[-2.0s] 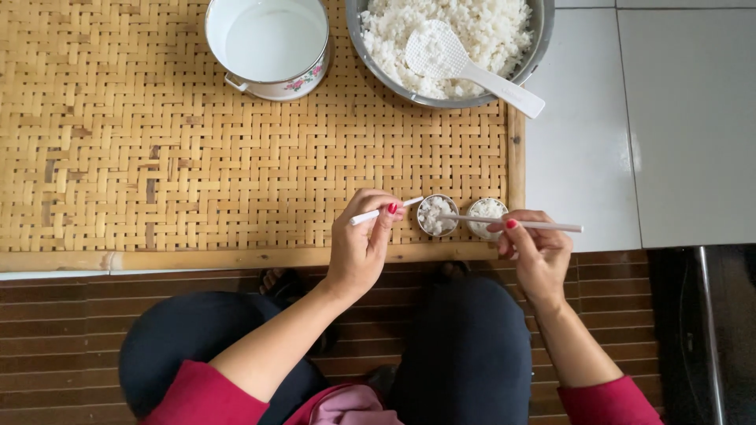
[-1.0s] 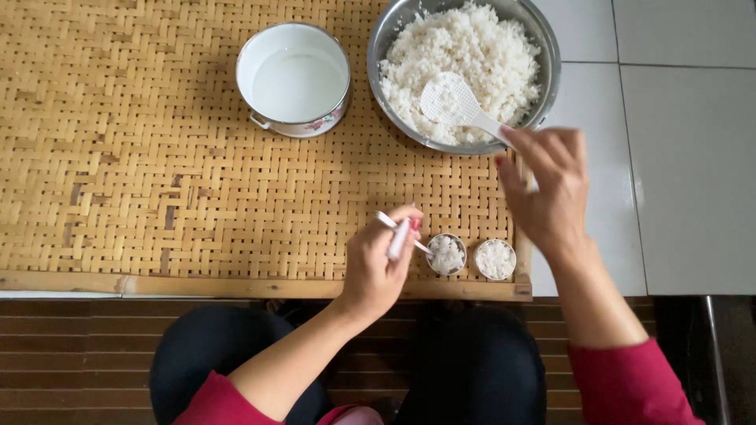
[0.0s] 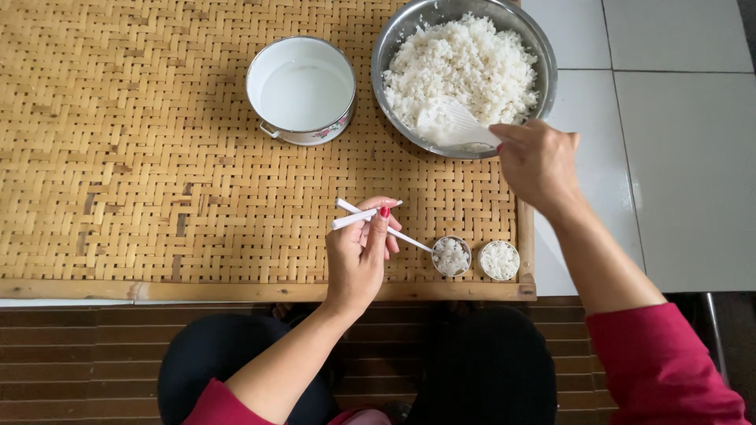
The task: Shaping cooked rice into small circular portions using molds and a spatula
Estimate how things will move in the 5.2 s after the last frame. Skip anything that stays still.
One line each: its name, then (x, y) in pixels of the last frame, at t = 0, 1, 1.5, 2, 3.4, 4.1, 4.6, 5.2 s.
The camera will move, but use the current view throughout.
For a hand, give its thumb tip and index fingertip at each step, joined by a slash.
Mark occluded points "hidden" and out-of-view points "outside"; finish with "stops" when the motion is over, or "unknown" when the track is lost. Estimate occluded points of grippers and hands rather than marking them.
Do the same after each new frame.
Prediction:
white plastic rice paddle: (477, 132) (484, 139) (495, 246) (498, 243) (475, 126) stops
white chopstick: (384, 227) (382, 228) (409, 253) (416, 272) (417, 230) (432, 225) (427, 229) (415, 238)
white chopstick: (366, 214) (365, 215) (395, 244) (410, 263) (531, 189) (528, 225) (532, 234) (513, 246)
left hand: (384, 211)/(398, 205) (381, 213)/(395, 206) (414, 242)/(427, 230) (423, 263)/(437, 255) (423, 216)/(436, 196) (435, 216)/(443, 219) (431, 220)/(440, 225) (421, 227)/(426, 240)
right hand: (515, 143)/(493, 127) (522, 163)/(507, 141) (526, 265)/(516, 249) (531, 265)/(521, 253) (512, 211)/(510, 206) (509, 222)/(504, 221) (515, 230)/(516, 227) (496, 243)/(492, 241)

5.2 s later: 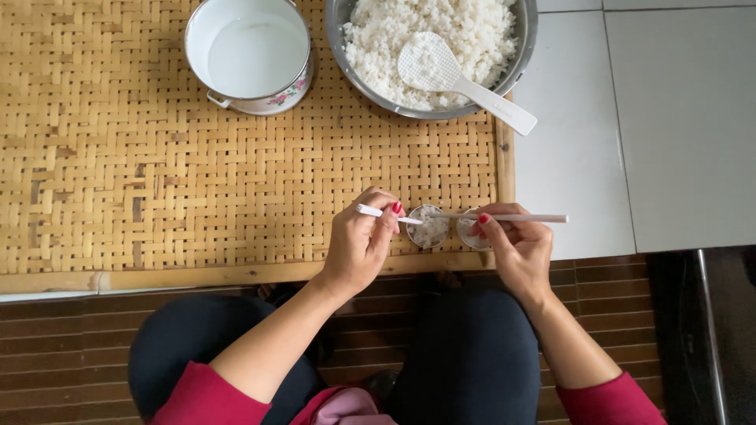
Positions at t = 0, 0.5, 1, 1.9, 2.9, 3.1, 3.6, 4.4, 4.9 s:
white chopstick: (390, 215) (372, 219) (375, 222) (380, 228) (382, 230) (382, 229) (383, 232) (388, 238) (399, 242)
white chopstick: (499, 217) (495, 217) (505, 215) (505, 225) (496, 229) (491, 227) (493, 235) (510, 238) (522, 240)
left hand: (395, 203)/(402, 216) (375, 210)/(384, 221) (380, 212)/(388, 223) (388, 221)/(392, 231) (391, 221)/(393, 234) (391, 221)/(393, 234) (393, 222)/(395, 235) (399, 230)/(401, 239) (411, 233)/(413, 243)
right hand: (480, 215)/(476, 213) (507, 211)/(491, 210) (522, 209)/(506, 207) (523, 220)/(506, 220) (506, 222)/(493, 221) (503, 220)/(489, 221) (508, 226)/(493, 228) (527, 233)/(512, 234) (543, 235)/(529, 234)

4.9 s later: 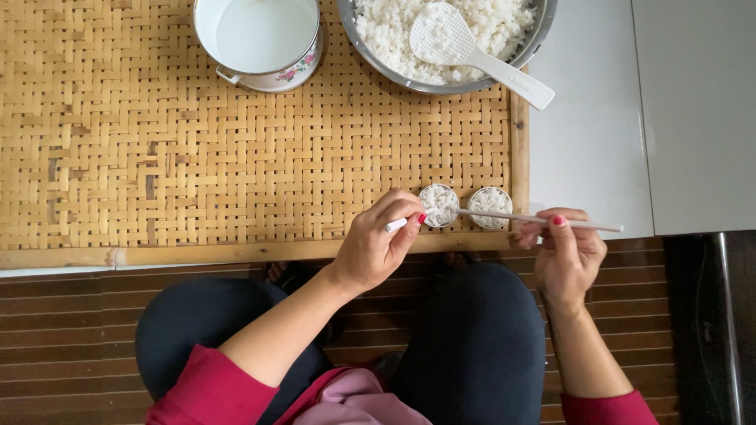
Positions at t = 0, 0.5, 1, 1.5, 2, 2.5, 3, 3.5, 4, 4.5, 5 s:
white chopstick: (408, 220) (405, 213) (403, 214) (398, 211) (395, 208) (393, 206) (394, 206) (393, 208) (394, 208) (396, 210) (400, 212)
white chopstick: (539, 220) (516, 209) (522, 205) (514, 198) (515, 203) (504, 208) (504, 209) (512, 210) (510, 215) (526, 214) (531, 206)
left hand: (421, 211)/(423, 221) (417, 207)/(418, 215) (412, 206)/(418, 217) (408, 204)/(412, 213) (405, 201)/(408, 209) (402, 199)/(408, 209) (402, 199)/(407, 211) (402, 201)/(406, 211) (405, 200)/(407, 211) (406, 201)/(410, 211) (414, 205)/(422, 213)
right hand: (562, 215)/(547, 213) (529, 204)/(516, 202) (540, 202)/(523, 199) (534, 194)/(517, 192) (537, 198)/(520, 196) (522, 201)/(505, 202) (521, 204)/(506, 209) (534, 204)/(518, 209) (526, 208)/(511, 211) (549, 207)/(533, 207) (554, 201)/(537, 200)

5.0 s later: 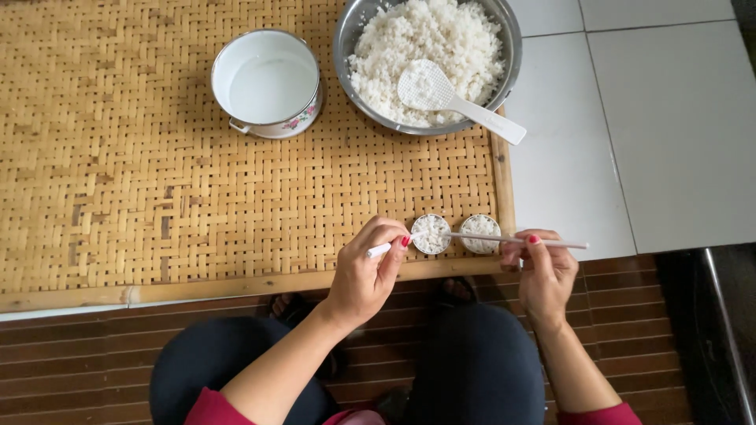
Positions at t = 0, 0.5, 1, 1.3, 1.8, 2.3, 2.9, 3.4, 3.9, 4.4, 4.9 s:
white chopstick: (392, 244) (409, 262) (409, 235) (413, 232) (406, 225) (403, 222) (409, 221) (409, 223) (412, 225) (411, 225) (406, 220)
white chopstick: (515, 240) (525, 230) (532, 231) (521, 234) (515, 236) (518, 231) (509, 231) (505, 229) (517, 232) (509, 235) (517, 238)
left hand: (404, 237)/(412, 245) (423, 264)/(429, 253) (416, 237)/(424, 229) (418, 230)/(428, 227) (411, 225)/(422, 221) (407, 222)/(418, 218) (411, 224)/(425, 219) (414, 228)/(422, 220) (418, 232)/(425, 222) (416, 230)/(424, 220) (413, 228)/(419, 216)
right hand: (535, 233)/(520, 234) (539, 232)/(529, 225) (540, 233)/(531, 227) (538, 232)/(523, 228) (532, 234)/(516, 232) (538, 229)/(522, 228) (526, 230)/(510, 228) (519, 231)/(508, 225) (528, 234)/(519, 227) (525, 235)/(514, 230) (534, 237)/(522, 232)

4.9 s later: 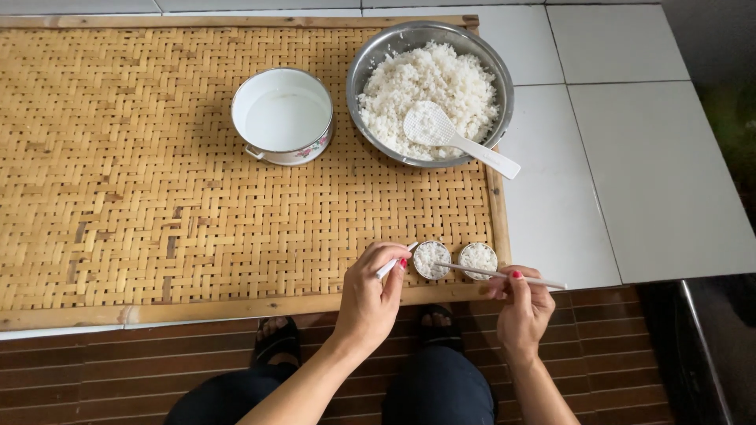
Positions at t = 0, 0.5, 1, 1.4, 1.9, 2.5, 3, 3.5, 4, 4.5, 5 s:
white chopstick: (397, 259) (396, 258) (399, 257) (404, 255) (415, 253) (405, 262) (405, 257) (395, 257) (356, 242) stops
white chopstick: (500, 275) (502, 277) (502, 273) (511, 264) (501, 258) (500, 273) (511, 283) (406, 265) (362, 249) (365, 251) (369, 252)
left hand: (403, 267)/(409, 255) (404, 264)/(408, 252) (407, 263)/(411, 252) (406, 257)/(418, 251) (417, 256)/(430, 250) (408, 263)/(421, 260) (416, 256)/(422, 246) (404, 254)/(417, 246) (363, 238)/(375, 231) (369, 240)/(380, 231) (372, 242)/(384, 233)
right hand: (514, 274)/(504, 269) (517, 276)/(506, 272) (518, 273)/(506, 268) (528, 260)/(514, 260) (519, 254)/(505, 254) (512, 268)/(498, 269) (511, 291)/(509, 277) (493, 267)/(508, 235) (476, 286)/(501, 243) (476, 290)/(494, 246) (468, 282)/(482, 251)

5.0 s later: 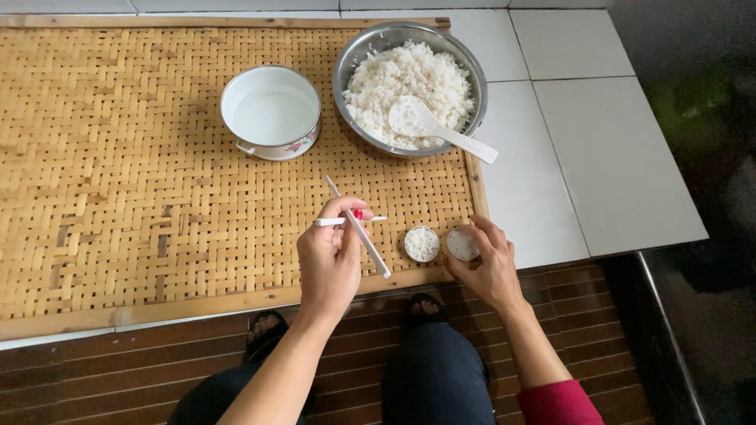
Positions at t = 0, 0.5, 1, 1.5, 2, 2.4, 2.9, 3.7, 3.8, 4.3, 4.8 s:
white chopstick: (350, 220) (352, 218) (353, 216) (353, 218) (358, 218) (359, 218) (360, 218) (348, 219) (341, 217) (312, 218) (311, 214)
white chopstick: (358, 227) (360, 225) (362, 224) (361, 225) (365, 225) (368, 225) (368, 226) (356, 224) (349, 223) (321, 222) (320, 219)
small metal ring mold: (463, 243) (464, 240) (464, 240) (464, 240) (461, 239) (460, 238) (461, 236) (468, 229) (458, 228) (377, 250) (374, 250)
left hand: (360, 217)/(371, 208) (361, 214)/(372, 207) (362, 215)/(373, 206) (363, 215)/(374, 206) (370, 216)/(379, 207) (370, 217)/(381, 207) (373, 216)/(382, 209) (359, 213)/(368, 206) (353, 211)/(360, 204) (323, 210)/(331, 202) (321, 209)/(328, 199)
right hand: (449, 257)/(460, 227) (416, 265)/(425, 213) (419, 264)/(425, 214) (444, 253)/(460, 210) (449, 256)/(475, 214) (453, 257)/(473, 217) (452, 253)/(476, 207) (462, 241)/(492, 201) (452, 243)/(481, 196) (376, 269)/(377, 219) (376, 249)/(385, 201)

